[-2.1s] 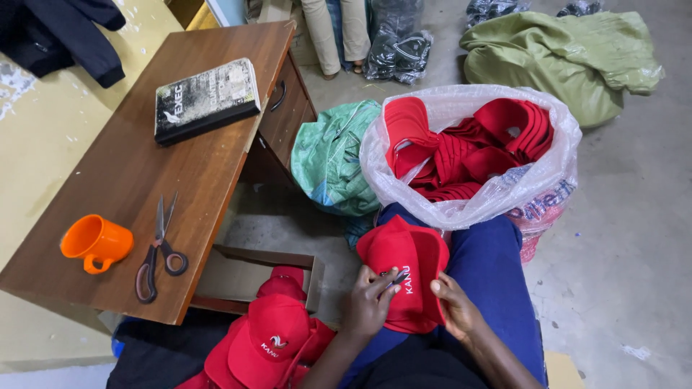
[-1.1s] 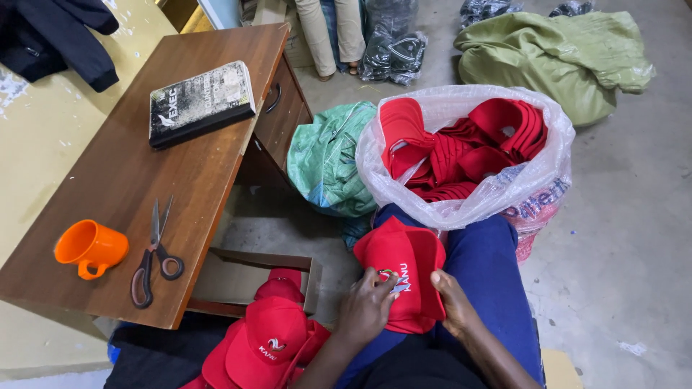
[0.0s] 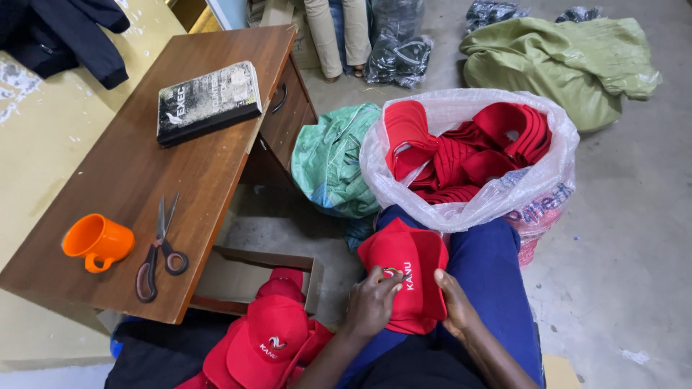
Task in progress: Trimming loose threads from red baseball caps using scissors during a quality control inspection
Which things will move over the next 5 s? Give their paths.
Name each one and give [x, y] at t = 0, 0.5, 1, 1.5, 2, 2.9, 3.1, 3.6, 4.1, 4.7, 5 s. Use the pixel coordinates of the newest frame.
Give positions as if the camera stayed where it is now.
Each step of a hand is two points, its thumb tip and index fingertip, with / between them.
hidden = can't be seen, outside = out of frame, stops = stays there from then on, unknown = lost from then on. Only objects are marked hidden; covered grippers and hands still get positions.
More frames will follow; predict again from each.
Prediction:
left hand: [397, 285]/[403, 271] [398, 286]/[403, 269] [402, 300]/[401, 280] [403, 299]/[404, 280] [405, 296]/[406, 279] [400, 292]/[404, 277] [387, 291]/[389, 272] [388, 287]/[392, 272] [389, 283]/[393, 271] stops

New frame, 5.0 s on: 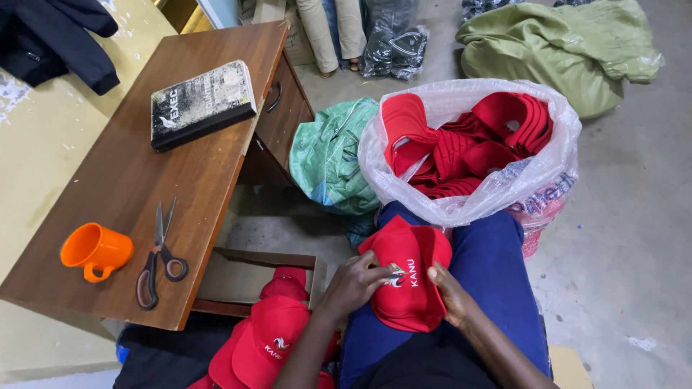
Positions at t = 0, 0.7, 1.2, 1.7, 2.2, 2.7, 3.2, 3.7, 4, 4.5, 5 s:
red KANU baseball cap: [407, 269] [397, 272] [392, 271] [394, 271] [395, 276] [397, 279] [395, 278] [304, 329] [246, 352] [190, 353] [190, 353]
red KANU baseball cap: hidden hidden hidden hidden hidden hidden hidden [410, 271] [407, 271] [395, 290] [426, 263]
small purple thread snips: [390, 276] [367, 284] [368, 282] [367, 282] [373, 278] [374, 278] [378, 284] [284, 313] [239, 328] [398, 236] [360, 253]
left hand: [387, 280]/[396, 267] [373, 287]/[375, 268] [372, 285]/[375, 268] [373, 284]/[375, 267] [373, 282]/[376, 270] [373, 283]/[376, 270] [385, 292]/[384, 281] [298, 293]/[309, 286] [239, 332]/[243, 338] [394, 243]/[394, 239] [368, 245]/[377, 241]
right hand: [428, 269]/[407, 259] [432, 273]/[399, 258] [432, 276]/[402, 257] [432, 280]/[404, 257] [435, 285]/[407, 258] [438, 283]/[410, 259] [447, 276]/[417, 266] [421, 317]/[412, 309] [438, 270]/[447, 244] [432, 285]/[439, 262] [467, 272]/[447, 260]

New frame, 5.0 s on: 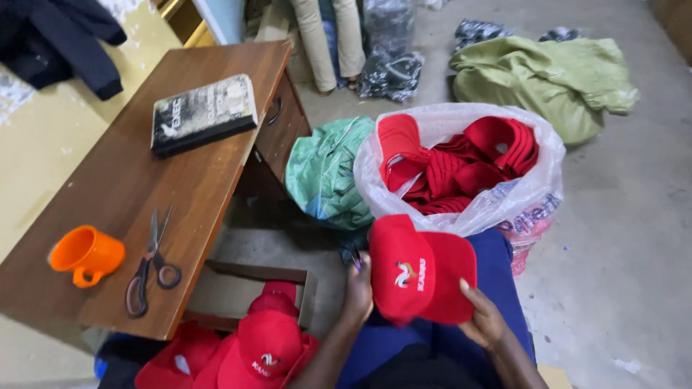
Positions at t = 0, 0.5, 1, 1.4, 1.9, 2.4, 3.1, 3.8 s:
red KANU baseball cap: [419, 272] [408, 281] stops
small purple thread snips: [356, 260] [359, 273] [384, 293] [397, 291] [400, 289] [396, 290] [399, 284] [405, 292]
left hand: [364, 253]/[373, 250] [371, 271]/[367, 259] [395, 295]/[384, 264] [401, 298]/[398, 272] [404, 296]/[399, 271] [398, 297]/[399, 277] [398, 292]/[401, 275] [403, 299]/[404, 282]
right hand: [459, 282]/[440, 271] [442, 278]/[418, 268] [431, 289]/[407, 274] [430, 287]/[410, 271] [429, 289]/[410, 270] [429, 289]/[409, 271] [433, 281]/[410, 271] [435, 274]/[410, 268]

